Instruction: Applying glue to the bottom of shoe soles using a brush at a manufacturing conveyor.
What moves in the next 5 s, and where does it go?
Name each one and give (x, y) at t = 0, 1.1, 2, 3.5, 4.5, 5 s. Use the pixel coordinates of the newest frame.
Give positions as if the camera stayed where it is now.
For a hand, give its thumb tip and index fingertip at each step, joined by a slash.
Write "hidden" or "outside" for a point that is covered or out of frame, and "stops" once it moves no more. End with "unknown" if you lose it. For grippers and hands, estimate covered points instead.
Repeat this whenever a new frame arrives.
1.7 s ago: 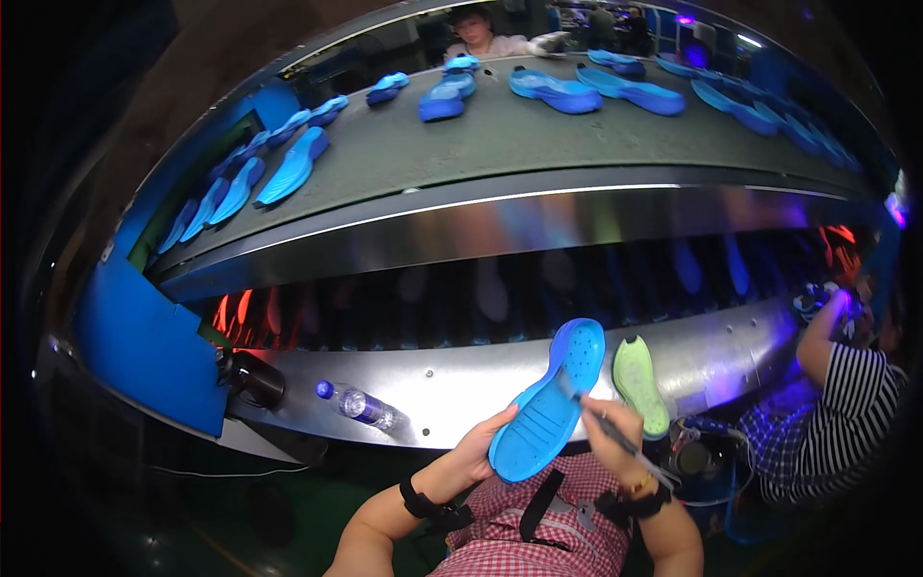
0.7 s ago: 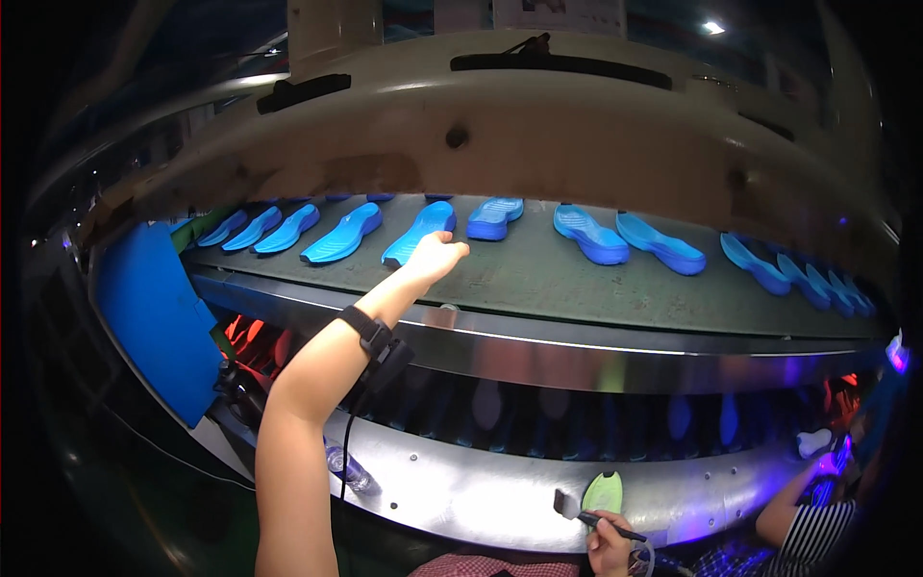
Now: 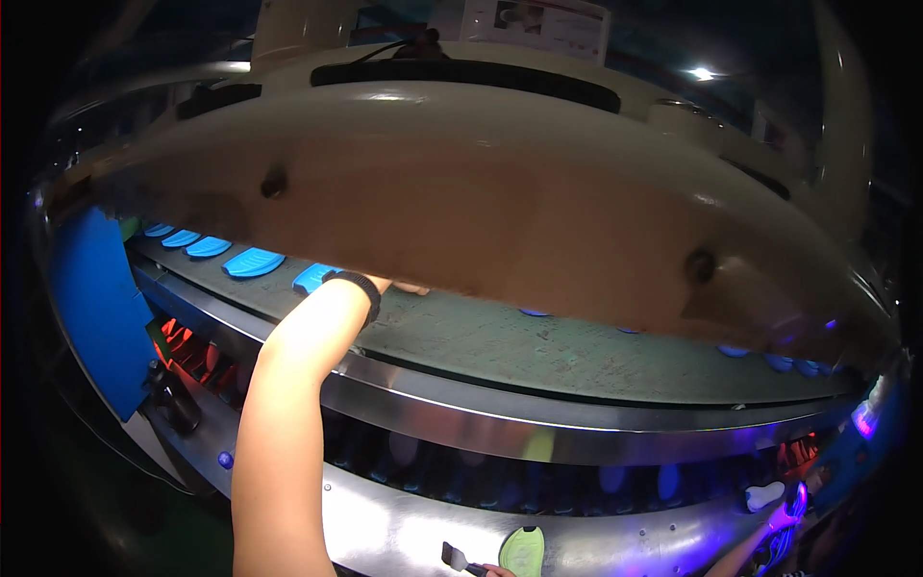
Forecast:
black-handled glue brush: (473, 567) outside outside outside outside outside
blue shoe sole: hidden (387, 468) (395, 552) (363, 535) outside outside
left hand: (449, 290)/(457, 260) (321, 507)/(397, 494) (357, 525)/(416, 538) (300, 517)/(380, 508) (403, 574)/outside outside
right hand: (492, 574)/(477, 566) outside/(554, 573) outside outside outside outside

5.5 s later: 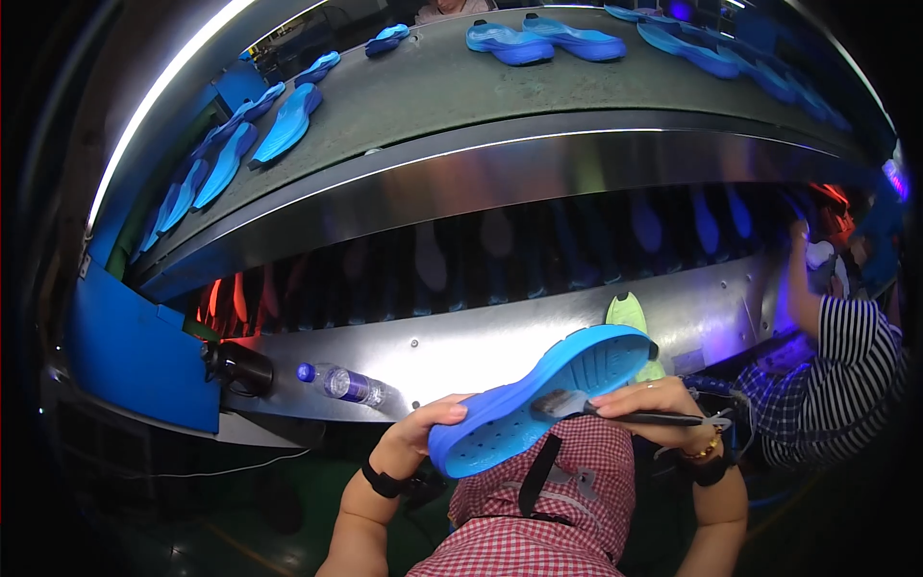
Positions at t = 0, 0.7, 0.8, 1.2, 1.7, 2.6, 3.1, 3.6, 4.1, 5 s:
black-handled glue brush: (613, 413) (569, 403) (556, 438) (562, 432) (608, 421) (585, 439) (595, 425) (607, 446) (630, 444) (623, 435)
blue shoe sole: (537, 400) (514, 393) (497, 378) (494, 376) (474, 365) (519, 307) (538, 297) (595, 341) (600, 400) (590, 377)
left hand: (460, 408)/(498, 392) (455, 369)/(524, 355) (441, 365)/(508, 349) (422, 371)/(498, 335) (387, 363)/(466, 315) (470, 367)/(521, 343) (477, 369)/(524, 341) (514, 359)/(553, 355) (553, 392)/(571, 404) (543, 391)/(564, 387)
right hand: (615, 427)/(603, 410) (557, 417)/(554, 400) (546, 440)/(540, 427) (551, 442)/(544, 424) (599, 437)/(593, 415) (575, 450)/(572, 433) (593, 435)/(586, 417) (611, 452)/(597, 441) (637, 449)/(615, 448) (627, 444)/(610, 428)

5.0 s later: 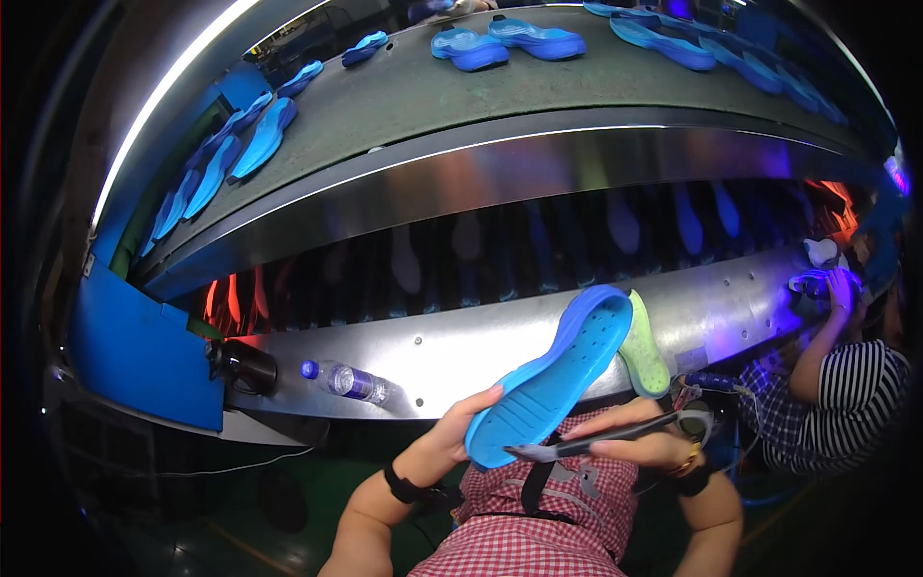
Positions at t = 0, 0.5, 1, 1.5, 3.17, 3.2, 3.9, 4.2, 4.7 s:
black-handled glue brush: (584, 444) (597, 392) (573, 382) (651, 401) (637, 365) (637, 366) (686, 343) (669, 346) (603, 326)
blue shoe sole: (552, 379) (549, 365) (540, 377) (481, 264) (339, 105) stops
blue shoe sole: (469, 49) (469, 49) (469, 49) (469, 49) (567, 51) (581, 53) (564, 178) (557, 343) (567, 367)
left hand: (504, 391)/(534, 388) (502, 382)/(530, 380) (517, 389)/(543, 386) (400, 304)/(460, 284) (584, 83)/(562, 79) (600, 85)/(578, 82) (515, 282)/(532, 246) (544, 354)/(568, 349) (510, 347)/(583, 344)
right hand: (589, 454)/(570, 435) (593, 399)/(589, 386) (559, 390)/(567, 362) (691, 391)/(654, 387) (659, 367)/(639, 362) (659, 367)/(639, 362) (689, 345)/(689, 334) (668, 348)/(669, 335) (600, 327)/(596, 316)

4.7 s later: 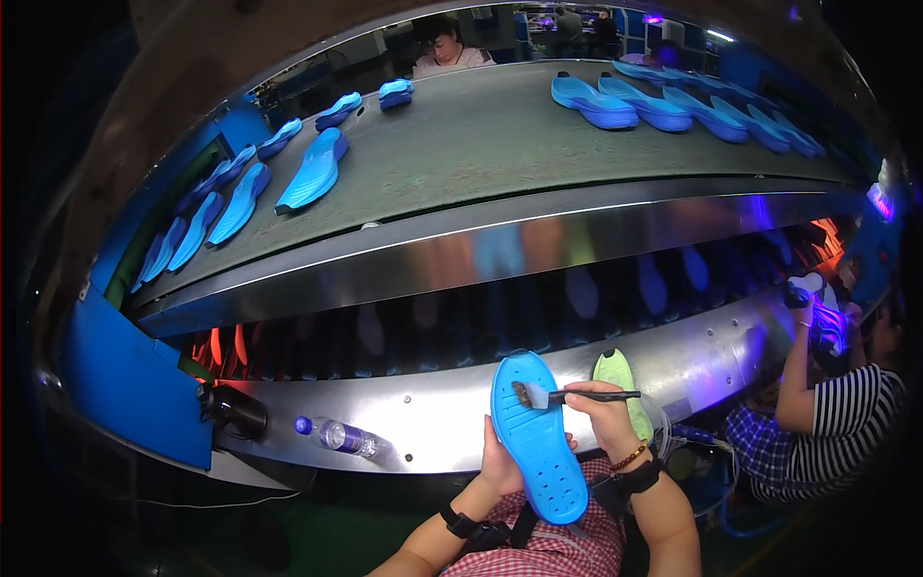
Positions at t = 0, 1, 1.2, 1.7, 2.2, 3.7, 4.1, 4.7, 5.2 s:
black-handled glue brush: (573, 397) (575, 436) (580, 469) (582, 488) (587, 465) (626, 479) (619, 457) (603, 443) (594, 435)
blue shoe sole: (537, 436) (536, 435) (515, 419) (460, 408) (464, 399) (569, 448) (562, 432) (538, 432) (545, 425)
left hand: (481, 416)/(553, 412) (474, 413)/(538, 400) (450, 416)/(527, 396) (392, 422)/(461, 375) (390, 417)/(470, 370) (516, 443)/(543, 448) (494, 442)/(519, 433) (488, 403)/(549, 397) (496, 406)/(555, 392)
right hand: (569, 398)/(565, 387) (568, 448)/(562, 429) (566, 483)/(556, 465) (571, 501)/(561, 486) (576, 481)/(570, 462) (629, 492)/(612, 481) (626, 468)/(620, 457) (600, 448)/(594, 438) (586, 444)/(584, 426)

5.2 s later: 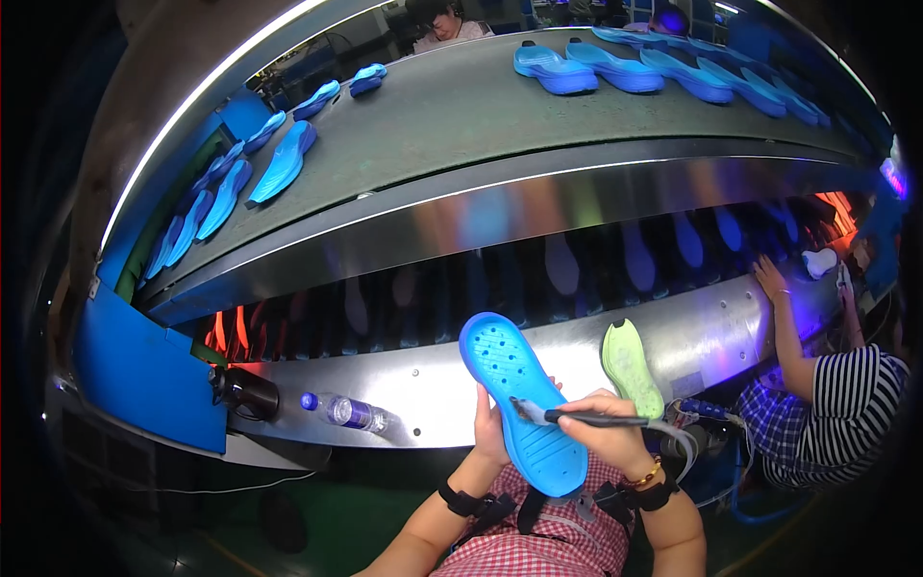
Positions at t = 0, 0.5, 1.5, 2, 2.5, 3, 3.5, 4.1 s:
black-handled glue brush: (574, 417) (582, 420) (592, 432) (591, 449) (601, 473) (623, 463) (646, 439) (652, 364)
blue shoe sole: (522, 404) (515, 401) (499, 354) (524, 329) (552, 339) (582, 417) (569, 412) (584, 388)
left hand: (475, 382)/(538, 368) (453, 385)/(520, 360) (446, 402)/(511, 365) (474, 386)/(529, 364) (481, 366)/(538, 354) (548, 408)/(562, 418) (533, 409)/(546, 419) (551, 400)/(573, 398)
right hand: (565, 426)/(563, 407) (573, 431)/(568, 410) (594, 442)/(584, 429) (590, 459)/(579, 440) (596, 492)/(582, 477) (627, 476)/(604, 471) (642, 453)/(624, 442) (650, 366)/(643, 358)

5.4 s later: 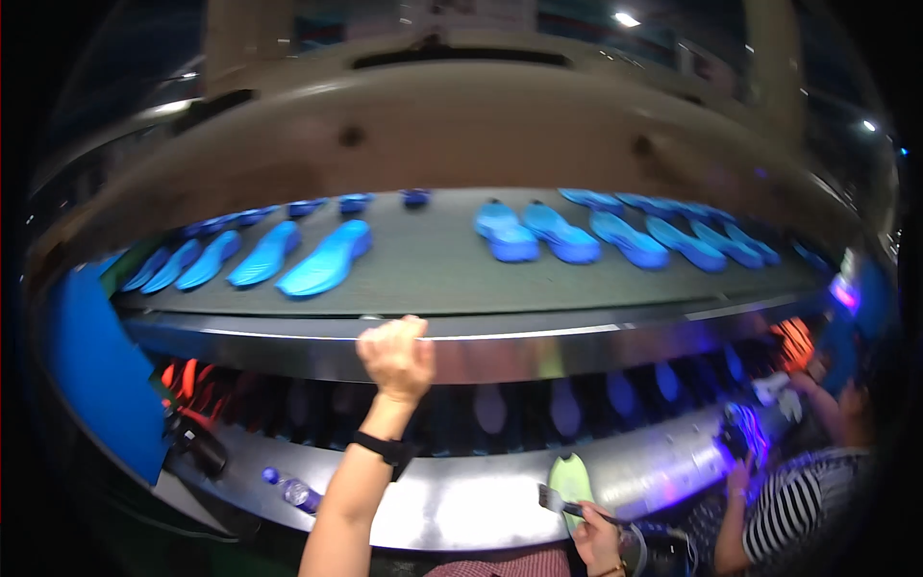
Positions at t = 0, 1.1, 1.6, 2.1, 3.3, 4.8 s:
black-handled glue brush: (574, 509) (558, 502) (555, 498) (570, 498) (570, 501) (588, 505)
blue shoe sole: (506, 232) (506, 232) (506, 232) (506, 232) (506, 232) (508, 269)
left hand: (423, 339)/(413, 327) (406, 353)/(400, 335) (403, 357)/(398, 341) (409, 359)/(404, 343) (414, 358)/(407, 343) (519, 283)/(506, 278)
right hand: (579, 514)/(575, 506) (565, 503)/(561, 497) (560, 497)/(555, 492) (567, 507)/(563, 502) (577, 502)/(574, 498) (606, 493)/(594, 490)

